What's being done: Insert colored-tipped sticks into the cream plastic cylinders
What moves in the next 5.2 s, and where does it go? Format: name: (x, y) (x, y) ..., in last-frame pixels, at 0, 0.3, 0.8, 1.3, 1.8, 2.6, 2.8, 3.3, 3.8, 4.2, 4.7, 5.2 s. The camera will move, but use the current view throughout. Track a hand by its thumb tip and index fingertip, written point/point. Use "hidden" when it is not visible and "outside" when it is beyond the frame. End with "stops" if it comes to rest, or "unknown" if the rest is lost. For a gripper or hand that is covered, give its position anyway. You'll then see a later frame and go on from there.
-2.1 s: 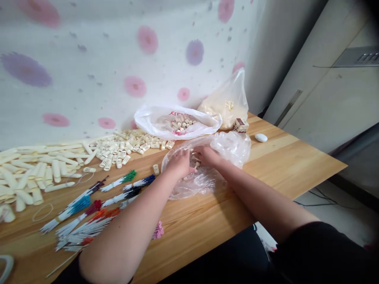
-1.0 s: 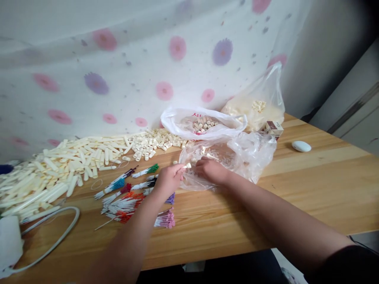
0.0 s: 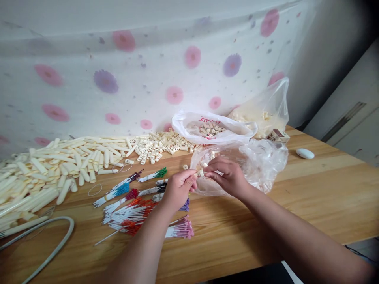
cream plastic cylinder: (201, 173) (204, 177) (204, 175) (206, 177) (205, 176) (204, 175) (205, 175) (205, 178) stops
left hand: (197, 175)/(200, 177) (201, 178)/(202, 187) (199, 177)/(200, 187) (201, 178)/(200, 189) (201, 178)/(200, 189) (199, 178)/(199, 186) (199, 178)/(199, 186) (202, 180)/(202, 190) (203, 183)/(203, 192) (200, 181)/(203, 187) stops
right hand: (206, 175)/(204, 174) (209, 175)/(213, 180) (208, 172)/(211, 178) (208, 173)/(212, 180) (209, 174)/(211, 179) (209, 176)/(208, 175) (209, 176)/(210, 176) (211, 179)/(210, 180) (211, 183)/(213, 185) (208, 179)/(211, 183) (208, 177)/(214, 185) (208, 178)/(211, 184)

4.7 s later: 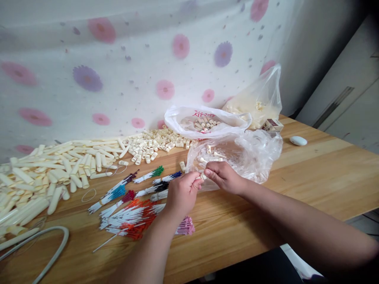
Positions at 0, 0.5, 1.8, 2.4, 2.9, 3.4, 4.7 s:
cream plastic cylinder: (203, 176) (202, 177) (205, 183) (201, 181) (203, 181) (203, 184) (197, 171)
left hand: (199, 179)/(201, 185) (198, 178)/(200, 183) (207, 182)/(209, 200) (203, 183)/(202, 194) (204, 184)/(204, 198) (203, 186)/(203, 201) (197, 175)/(196, 187)
right hand: (205, 172)/(212, 180) (205, 174)/(208, 179) (208, 181)/(211, 184) (204, 180)/(210, 184) (206, 181)/(210, 184) (204, 183)/(210, 187) (304, 191)/(305, 194)

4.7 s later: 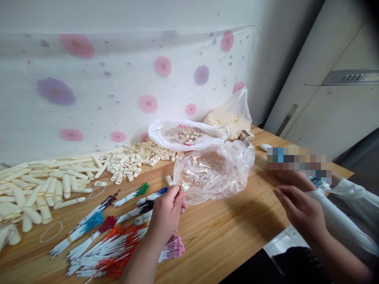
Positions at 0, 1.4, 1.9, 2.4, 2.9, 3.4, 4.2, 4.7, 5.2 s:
cream plastic cylinder: (184, 187) (171, 181) (167, 190) (177, 191) (173, 185) (171, 187) (161, 178) (172, 181) (178, 184)
small cream plastic peg: hidden hidden (183, 178) (179, 189) hidden hidden hidden hidden hidden
left hand: (185, 191)/(183, 204) (172, 184)/(176, 177) (177, 191)/(173, 186) (185, 191)/(184, 196) (179, 185)/(179, 180) (180, 187)/(176, 182) (163, 179)/(164, 183) (173, 183)/(173, 186) (178, 185)/(178, 189)
right hand: (274, 194)/(276, 197) (188, 172)/(185, 172) (184, 182)/(185, 176) (183, 189)/(178, 186) (195, 165)/(194, 164) (202, 166)/(200, 166) (188, 187)/(187, 189) (198, 178)/(198, 180) (242, 182)/(242, 180)

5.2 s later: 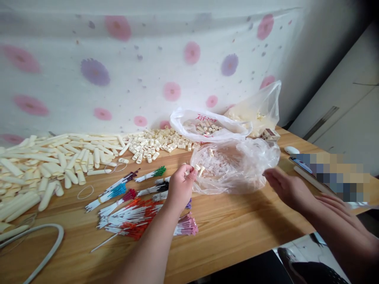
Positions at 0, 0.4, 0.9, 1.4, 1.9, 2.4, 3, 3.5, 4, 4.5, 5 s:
cream plastic cylinder: (197, 168) (197, 169) (202, 172) (205, 175) (206, 176) (206, 176) stops
left hand: (197, 169)/(196, 174) (198, 170)/(196, 175) (203, 173)/(203, 178) (206, 177)/(205, 179) (206, 179)/(205, 184) (205, 180)/(204, 182) (201, 178)/(201, 179) (202, 179)/(202, 181) (204, 180)/(203, 180) (201, 180)/(201, 181) (200, 179)/(200, 180)
right hand: (261, 177)/(262, 176) (205, 162)/(202, 163) (206, 176)/(203, 178) (211, 174)/(209, 175) (213, 178)/(212, 181) (209, 174)/(214, 181) (208, 175)/(210, 179) (207, 174)/(215, 183) (207, 173)/(213, 180) (206, 175)/(214, 185) (206, 173)/(211, 179)

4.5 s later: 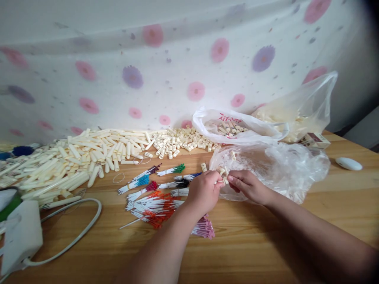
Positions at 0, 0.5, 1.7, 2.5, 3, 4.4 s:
cream plastic cylinder: (224, 178) (224, 178) (225, 174) (229, 164) (225, 166) (210, 169)
left hand: (221, 182)/(221, 184) (220, 181)/(220, 182) (229, 185)/(223, 191) (237, 167)/(232, 164) (229, 170)/(226, 160) (210, 165)/(216, 175)
right hand: (228, 178)/(236, 190) (228, 176)/(232, 184) (226, 178)/(231, 188) (224, 179)/(219, 177) (235, 167)/(232, 168) (217, 196)/(209, 193)

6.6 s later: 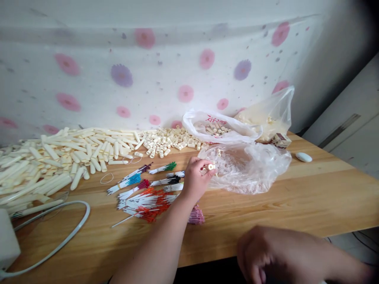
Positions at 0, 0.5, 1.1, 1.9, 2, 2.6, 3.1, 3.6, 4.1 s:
cream plastic cylinder: (211, 166) hidden hidden (209, 171) (208, 170) (204, 170) (206, 171) stops
left hand: (214, 169)/(212, 165) (220, 169)/(217, 171) (216, 165)/(217, 167) (214, 174)/(210, 175) (213, 172)/(209, 174) (205, 172)/(202, 173) (207, 173)/(203, 175) (210, 173)/(205, 176) (209, 171)/(206, 172)
right hand: (256, 274)/outside (211, 163)/(208, 156) (216, 165)/(212, 162) (211, 166)/(216, 174) (211, 166)/(214, 173) (207, 167)/(209, 171) (208, 167)/(210, 173) stops

